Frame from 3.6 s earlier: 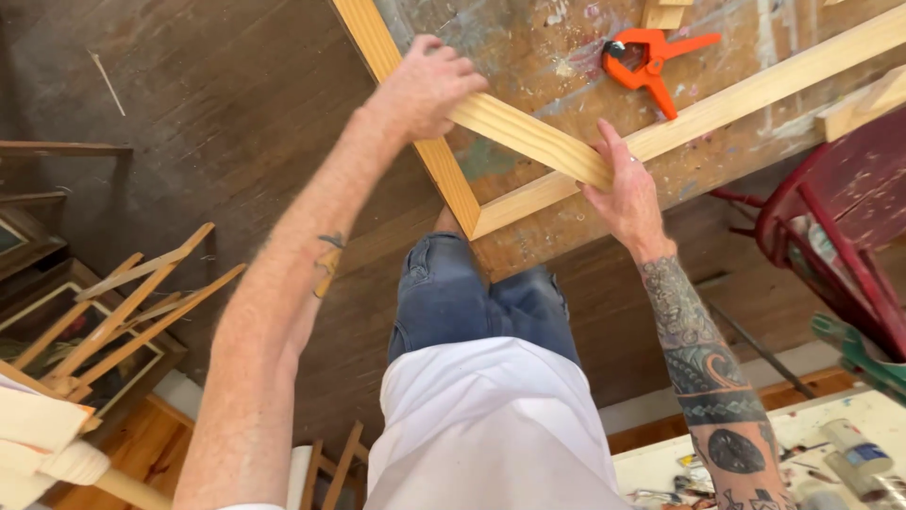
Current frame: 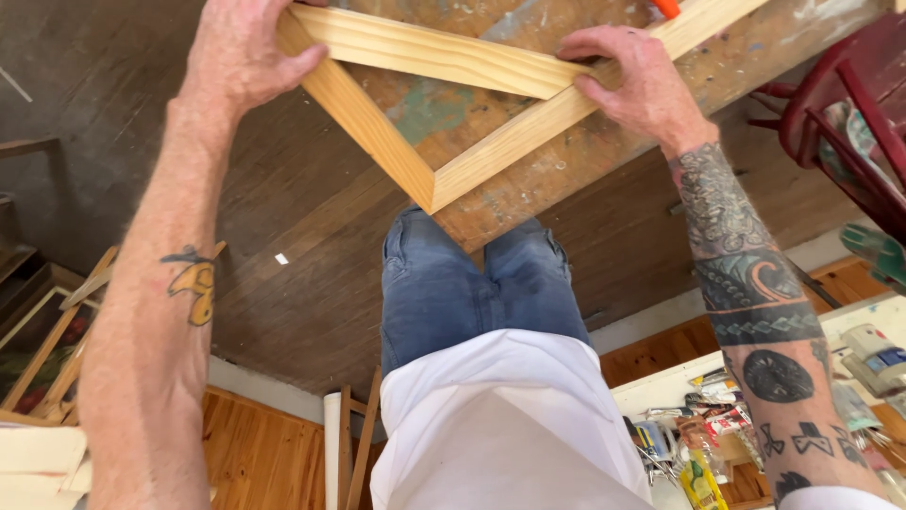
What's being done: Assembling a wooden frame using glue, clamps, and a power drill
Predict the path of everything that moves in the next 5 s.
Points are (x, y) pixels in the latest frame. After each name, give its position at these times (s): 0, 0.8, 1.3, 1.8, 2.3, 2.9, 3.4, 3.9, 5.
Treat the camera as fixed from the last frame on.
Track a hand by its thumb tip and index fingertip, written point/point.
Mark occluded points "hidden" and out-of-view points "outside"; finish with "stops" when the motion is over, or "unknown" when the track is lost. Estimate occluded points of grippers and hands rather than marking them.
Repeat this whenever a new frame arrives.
orange spring clamp: (667, 7) (667, 7) (667, 7) (667, 7) (667, 7) (667, 7) (667, 7) outside outside
right hand: (576, 79)/(562, 47) (577, 80)/(568, 54) (583, 79)/(572, 52) (585, 79)/(580, 59) (587, 83)/(581, 60) (589, 85)/(587, 63) (595, 83)/(605, 64) outside (615, 111)/(585, 57)

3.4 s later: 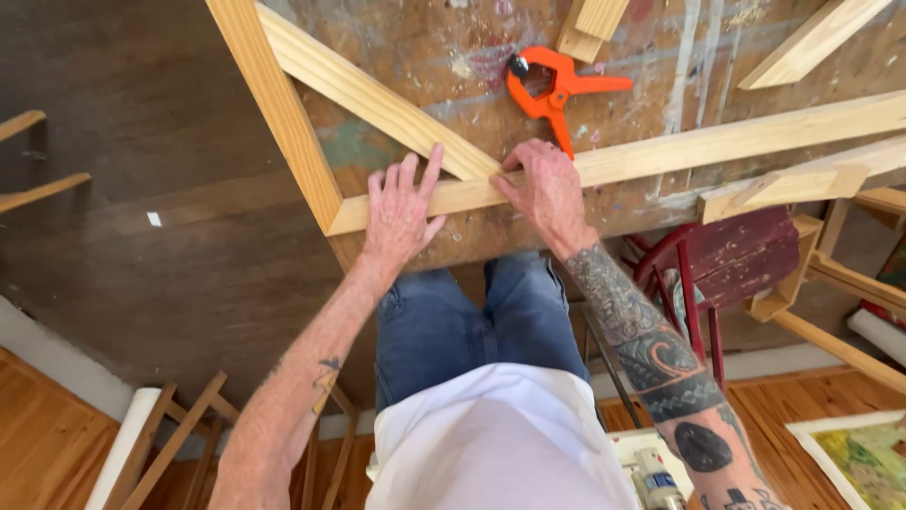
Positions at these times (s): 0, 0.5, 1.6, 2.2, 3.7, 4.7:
orange spring clamp: (558, 92) (555, 87) (564, 91) (564, 91) (561, 88) (468, 369)
left hand: (443, 213)/(443, 147) (449, 214)/(450, 126) (462, 209)/(453, 153) (456, 216)/(452, 155) (440, 215)/(428, 160) (433, 206)/(460, 128)
right hand: (496, 182)/(507, 171) (546, 127)/(570, 63) (506, 210)/(494, 158) (451, 180)/(458, 118) (567, 123)/(581, 57) (504, 389)/(475, 345)

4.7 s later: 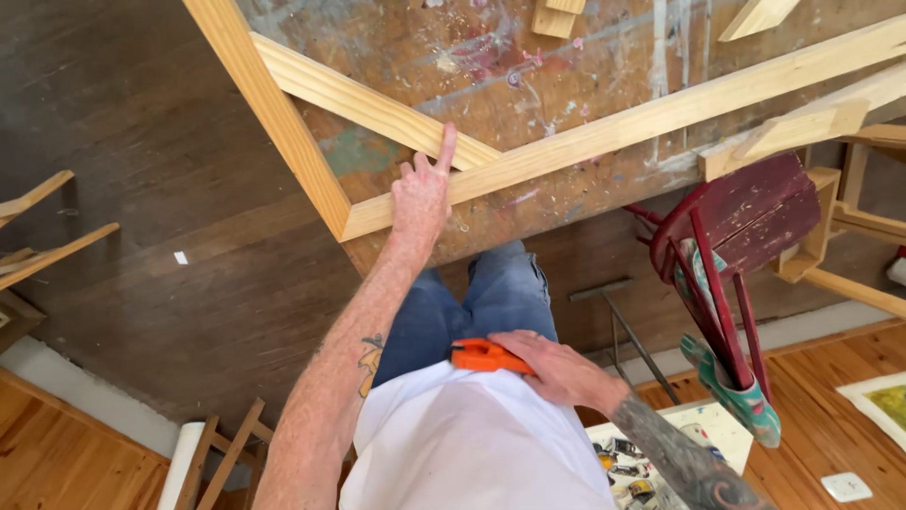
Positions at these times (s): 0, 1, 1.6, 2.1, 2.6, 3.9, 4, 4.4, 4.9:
orange spring clamp: (490, 357) (511, 244) (509, 240) (512, 240) (511, 236) (494, 202) (491, 203) (492, 203) (489, 210)
left hand: (438, 205)/(454, 125) (439, 209)/(454, 125) (437, 198)/(463, 132) stops
right hand: (527, 372)/(493, 333) (501, 276)/(512, 241) (503, 275)/(513, 240) (505, 269)/(516, 233) (504, 270)/(517, 238) (490, 231)/(500, 213) (489, 231)/(499, 212) (486, 229)/(500, 207) (513, 199)/(520, 192)

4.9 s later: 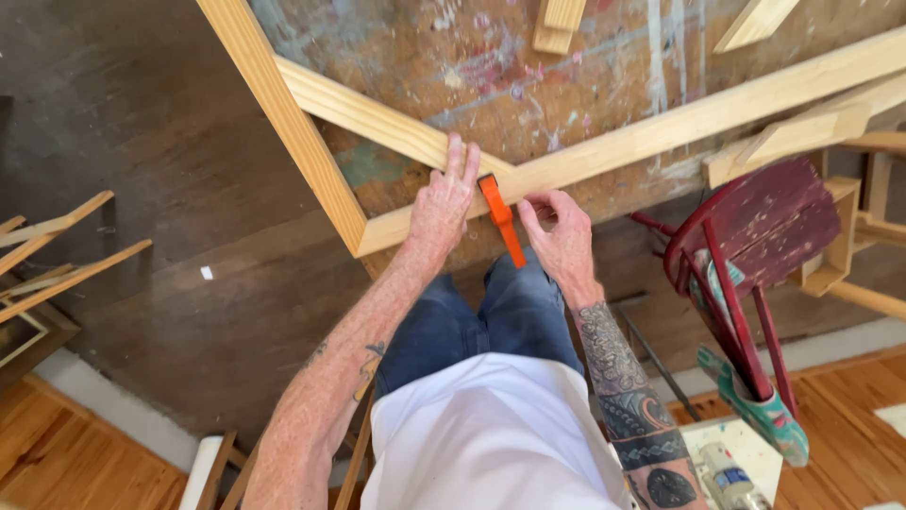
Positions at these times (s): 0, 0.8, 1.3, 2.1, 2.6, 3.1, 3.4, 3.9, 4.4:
short mitred wooden brace: (388, 127) (390, 139) (401, 142) (410, 139) (446, 170) (367, 120) (402, 136) (396, 143) (392, 139)
orange spring clamp: hidden hidden hidden hidden hidden outside hidden (41, 253) (88, 252)
left hand: (446, 216)/(472, 146) (476, 194)/(477, 190) (488, 226)/(486, 209) (297, 79)/(306, 80) (356, 160)/(355, 167) (324, 109)/(331, 124) (326, 98)/(328, 111) (276, 76)/(285, 80) (266, 69)/(272, 68)
right hand: (516, 205)/(523, 198) (318, 114)/(342, 94) (302, 114)/(321, 84) (282, 99)/(301, 81) outside outside unknown

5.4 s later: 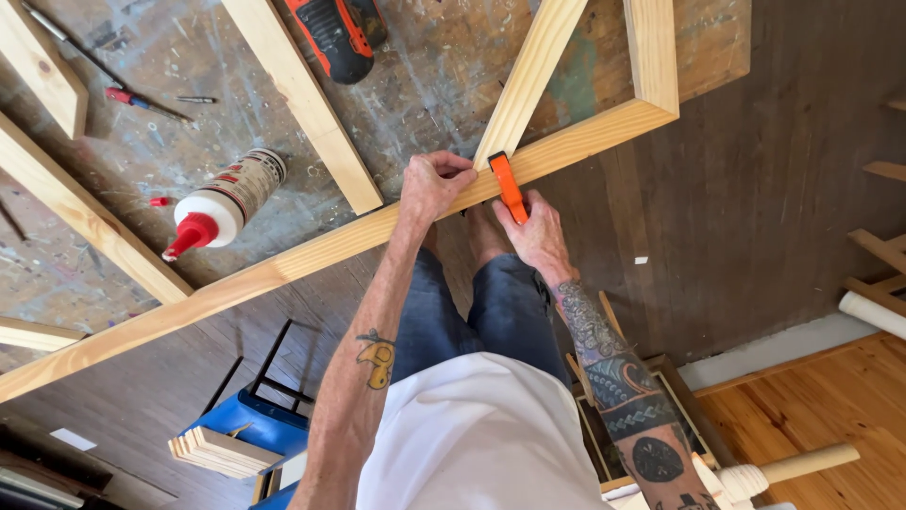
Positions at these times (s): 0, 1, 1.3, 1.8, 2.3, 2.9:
short mitred wooden brace: (538, 57) (539, 53) (539, 53) (543, 26) (548, 9) (555, 5)
left hand: (475, 174)/(473, 165) (473, 174)/(472, 165) (477, 174)/(471, 155) (481, 168)/(475, 151) (483, 147)/(475, 134) outside
right hand: (495, 205)/(515, 207) (495, 204)/(513, 204) (490, 209)/(509, 197) (495, 198)/(508, 189) (567, 166)/(576, 151) outside

